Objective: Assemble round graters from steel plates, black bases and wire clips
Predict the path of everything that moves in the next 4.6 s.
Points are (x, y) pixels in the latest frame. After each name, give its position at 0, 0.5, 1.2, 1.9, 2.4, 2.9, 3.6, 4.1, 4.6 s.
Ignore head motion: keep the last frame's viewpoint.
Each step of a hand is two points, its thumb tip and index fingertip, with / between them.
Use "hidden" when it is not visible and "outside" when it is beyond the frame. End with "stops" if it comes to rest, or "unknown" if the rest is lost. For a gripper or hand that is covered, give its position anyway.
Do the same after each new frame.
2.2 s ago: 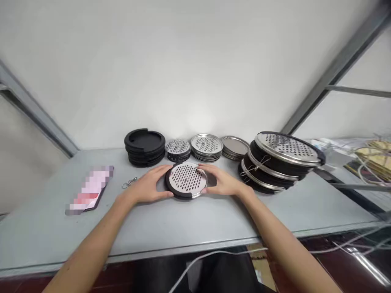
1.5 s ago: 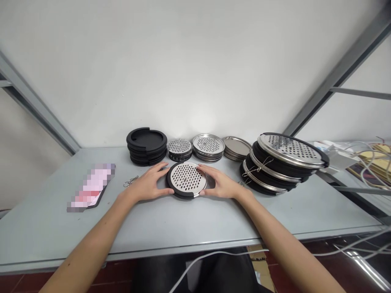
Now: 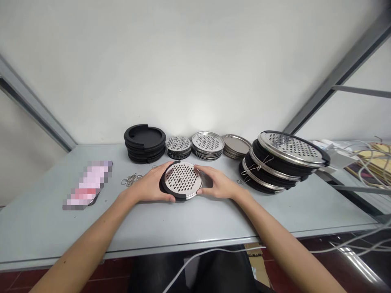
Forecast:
round grater with black base and perforated steel plate: (182, 181) (181, 181) (182, 180) (183, 182) (183, 182) (183, 180) (184, 174) stops
left hand: (177, 202)/(179, 161) (176, 201)/(176, 161) (176, 203)/(177, 164) (176, 203)/(178, 169) (175, 207)/(179, 172) (176, 204)/(178, 169) (177, 187)/(178, 166) (178, 184)/(177, 165) (178, 190)/(177, 166)
right hand: (198, 195)/(193, 166) (197, 195)/(193, 165) (198, 196)/(194, 165) (198, 198)/(193, 166) (198, 197)/(193, 167) (198, 196)/(193, 166) (198, 183)/(195, 165) (199, 181)/(197, 165) (199, 187)/(195, 167)

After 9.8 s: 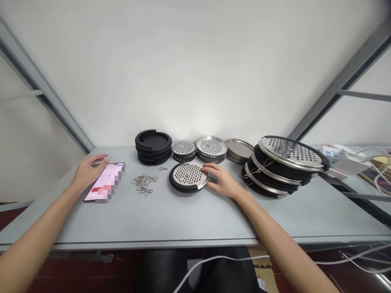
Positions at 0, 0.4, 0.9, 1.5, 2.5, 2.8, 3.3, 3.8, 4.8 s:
round grater with black base and perforated steel plate: (188, 177) (189, 176) (191, 171) (192, 175) (192, 177) (192, 177) (192, 178) (191, 174) (204, 174)
left hand: (112, 161)/(109, 158) (177, 188)/(181, 170) (182, 181)/(186, 170) (187, 189)/(189, 177) (190, 194)/(187, 166) (189, 194)/(189, 169) (187, 196)/(189, 172) (187, 187)/(189, 171) (185, 181)/(184, 163)
right hand: (205, 181)/(200, 170) (206, 179)/(201, 168) (205, 177)/(204, 165) (204, 185)/(202, 165) (203, 193)/(199, 171) (202, 192)/(200, 171) (202, 194)/(200, 173) (202, 188)/(201, 168) (215, 162)/(211, 165)

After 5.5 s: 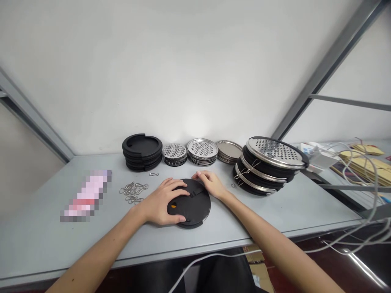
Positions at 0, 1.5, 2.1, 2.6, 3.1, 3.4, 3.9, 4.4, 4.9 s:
round grater with black base and perforated steel plate: (189, 203) (188, 192) stops
metal wire clip: hidden hidden (152, 174) (145, 175) (175, 171) (198, 174) (196, 173) (202, 170) (202, 170)
metal wire clip: hidden hidden (159, 181) (149, 191) stops
left hand: (183, 220)/(191, 196) (149, 183)/(149, 181) (159, 174)/(159, 175) (148, 175)/(151, 175) (180, 170)/(183, 166) (194, 176)/(198, 167) (190, 176)/(193, 175) (193, 182)/(194, 176) (198, 192)/(197, 177)
right hand: (197, 171)/(193, 181) (199, 174)/(196, 174) (199, 174)/(196, 174) (201, 174)/(198, 175) (198, 180)/(194, 170) (198, 177)/(194, 178) (202, 171)/(198, 170) (205, 168)/(201, 166) (205, 168)/(202, 166)

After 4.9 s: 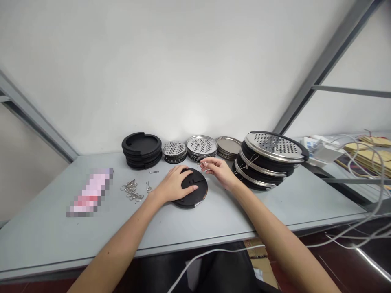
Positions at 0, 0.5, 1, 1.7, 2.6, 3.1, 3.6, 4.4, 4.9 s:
round grater with black base and perforated steel plate: (188, 188) (188, 187) (185, 185) (182, 179) (186, 184) (189, 192) (191, 204) (191, 194) (192, 193)
metal wire clip: (200, 166) (200, 165) (204, 166) (205, 166) (201, 166) (190, 172) (188, 175) (187, 172) (187, 171)
left hand: (196, 188)/(196, 173) (198, 192)/(198, 176) (199, 205)/(200, 176) (189, 177)/(187, 168) (187, 178)/(185, 175) (184, 174)/(185, 168) (188, 185)/(185, 175) (193, 187)/(185, 174) (185, 173)/(188, 171)
right hand: (203, 164)/(200, 162) (203, 164)/(200, 162) (203, 162)/(202, 163) (204, 162)/(203, 161) (203, 166)/(200, 166) (196, 170)/(192, 169) (196, 174)/(190, 174) (194, 172)/(189, 172) (193, 172)/(188, 171)

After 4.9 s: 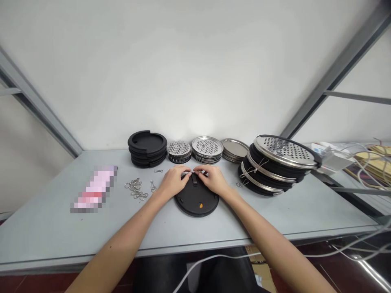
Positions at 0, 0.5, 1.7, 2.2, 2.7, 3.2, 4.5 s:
left hand: (190, 173)/(193, 171) (188, 173)/(193, 171) (195, 181)/(195, 176) (189, 173)/(191, 173) (196, 180)/(194, 173) stops

